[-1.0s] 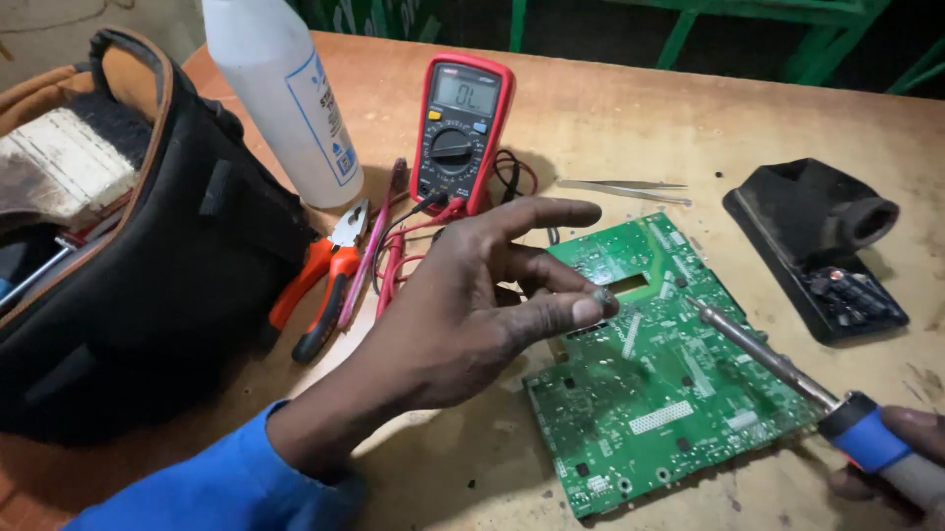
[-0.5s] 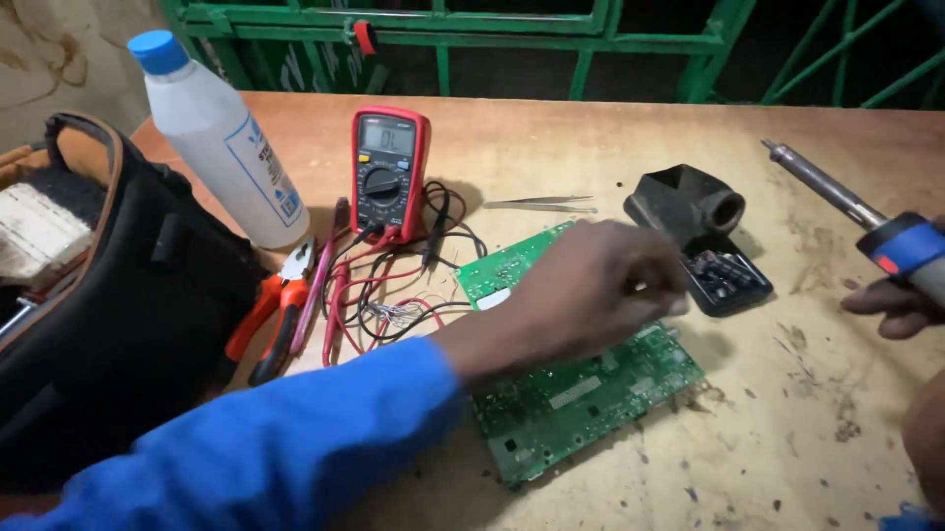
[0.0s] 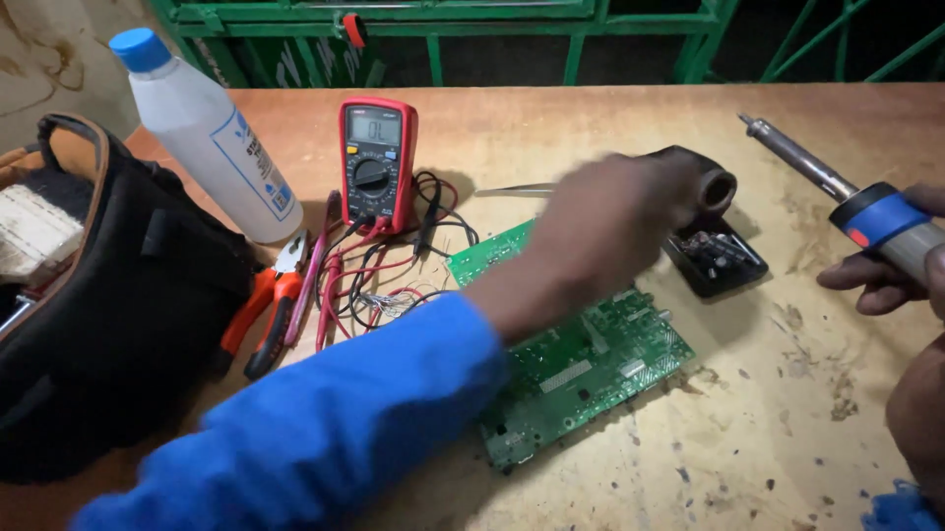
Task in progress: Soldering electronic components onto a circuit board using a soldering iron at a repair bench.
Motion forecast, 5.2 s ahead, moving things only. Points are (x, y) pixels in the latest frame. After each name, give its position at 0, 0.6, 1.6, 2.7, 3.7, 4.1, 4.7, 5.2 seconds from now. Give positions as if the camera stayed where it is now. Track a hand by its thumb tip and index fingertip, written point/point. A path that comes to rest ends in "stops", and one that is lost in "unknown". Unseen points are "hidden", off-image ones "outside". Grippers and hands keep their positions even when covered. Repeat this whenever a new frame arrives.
green circuit board: (569, 351) (552, 333) (667, 242) (668, 276) (547, 350) (547, 348) (556, 356) (556, 356)
blue and grey soldering iron: (807, 239) (649, 280) (725, 192) (835, 205) (666, 257) (640, 271) (669, 254) (663, 259)
left hand: (678, 214)/(696, 201) (471, 334)/(464, 332) (407, 218)/(530, 137) (549, 423)/(558, 288) (514, 463)/(537, 361) (537, 460)/(541, 369) (499, 411)/(514, 298) (433, 277)/(440, 255)

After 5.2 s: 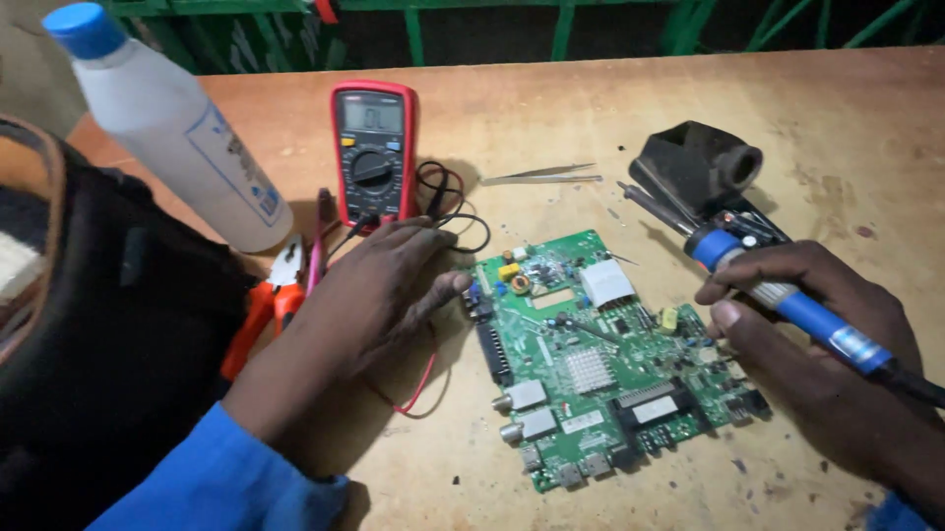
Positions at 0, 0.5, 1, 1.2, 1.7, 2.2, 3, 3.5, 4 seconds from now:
green circuit board: (605, 361) (605, 361) (597, 356) (599, 363) (606, 372) (582, 361) (591, 358) (571, 338) (571, 338)
blue and grey soldering iron: (713, 248) (699, 254) (686, 264) (690, 261) (693, 262) (739, 262) (802, 252) (849, 237) (890, 224)
left hand: (466, 283)/(464, 255) (475, 280)/(488, 249) (506, 415)/(510, 264) (490, 430)/(489, 305) (499, 448)/(482, 368) (507, 452)/(458, 383) (575, 469)/(514, 422) (583, 451)/(520, 418) (574, 426)/(518, 421)
right hand: (718, 307)/(725, 284) (703, 318)/(711, 289) (681, 346)/(688, 302) (682, 347)/(690, 300) (703, 330)/(702, 298) (782, 303)/(764, 282) (853, 271)/(834, 263) unknown

